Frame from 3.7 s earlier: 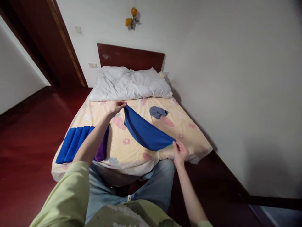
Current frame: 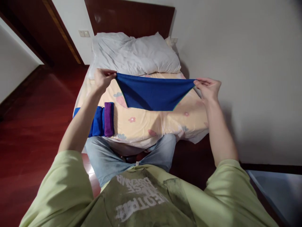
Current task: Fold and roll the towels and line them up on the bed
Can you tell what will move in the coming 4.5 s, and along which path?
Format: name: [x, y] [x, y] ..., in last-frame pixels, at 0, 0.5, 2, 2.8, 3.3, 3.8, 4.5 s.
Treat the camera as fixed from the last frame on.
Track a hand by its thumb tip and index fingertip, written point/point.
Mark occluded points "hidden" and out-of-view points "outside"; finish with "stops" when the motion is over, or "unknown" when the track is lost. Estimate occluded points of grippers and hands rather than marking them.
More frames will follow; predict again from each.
blue towel with green trim: [152, 93] [152, 104] [146, 97] [142, 117] [142, 117] [142, 120] [143, 123]
left hand: [116, 74]/[116, 72] [115, 87]/[115, 85] [117, 80]/[118, 79] [122, 133]/[124, 133] [123, 130]/[122, 131] [121, 133]/[121, 134] [121, 138]/[120, 138]
right hand: [192, 80]/[196, 79] [190, 92]/[192, 91] [177, 87]/[180, 86] [162, 131]/[161, 131] [160, 127]/[162, 128] unknown

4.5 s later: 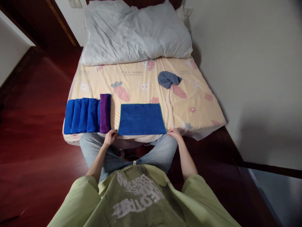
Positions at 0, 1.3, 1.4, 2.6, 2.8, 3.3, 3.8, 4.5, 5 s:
blue towel with green trim: [142, 119] [141, 120] [141, 120] [142, 120] [141, 116] [140, 110] [140, 111] [140, 112] [140, 114]
left hand: [117, 134]/[117, 135] [125, 107]/[124, 107] [125, 112]/[127, 112] [127, 106]/[124, 105] [125, 100]/[123, 100] [133, 105]/[132, 99] [132, 122]/[132, 115] [120, 128]/[123, 126] [118, 131]/[122, 129]
right hand: [167, 133]/[167, 134] [159, 108]/[159, 107] [160, 110]/[160, 109] [160, 104]/[160, 105] [161, 101]/[160, 101] [149, 103]/[149, 98] [150, 117]/[151, 112] [161, 126]/[158, 123] [163, 128]/[159, 126]

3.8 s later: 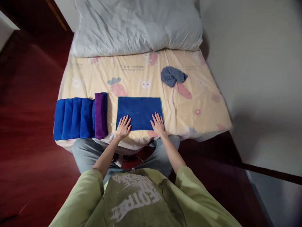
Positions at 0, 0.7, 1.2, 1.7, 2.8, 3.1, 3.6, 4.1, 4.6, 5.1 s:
left hand: [131, 125]/[131, 118] [118, 133]/[122, 130] [115, 136]/[120, 133] [114, 134]/[119, 131] [114, 134]/[117, 129] [113, 134]/[117, 130] [115, 127]/[115, 127] [115, 126]/[116, 126] stops
right hand: [151, 121]/[152, 114] [163, 131]/[159, 127] [165, 133]/[161, 130] [166, 132]/[162, 129] [166, 132]/[163, 128] [167, 132]/[163, 129] [165, 125]/[165, 127] [164, 122]/[164, 126] [163, 122]/[163, 125] unknown

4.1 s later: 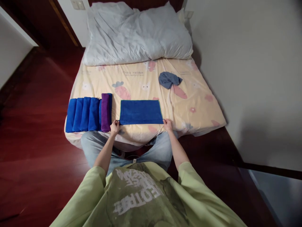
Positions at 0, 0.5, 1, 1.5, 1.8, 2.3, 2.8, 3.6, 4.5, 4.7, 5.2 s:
blue towel with green trim: [141, 112] [141, 112] [141, 112] [141, 111] [141, 112] [141, 111] [141, 111] [140, 118] stops
left hand: [118, 121]/[119, 122] [118, 121]/[119, 122] [118, 121]/[119, 121] [118, 121]/[119, 121] [119, 121]/[120, 121] [121, 124]/[124, 122] [122, 122]/[124, 122] [117, 131]/[122, 128] [118, 126]/[118, 125] stops

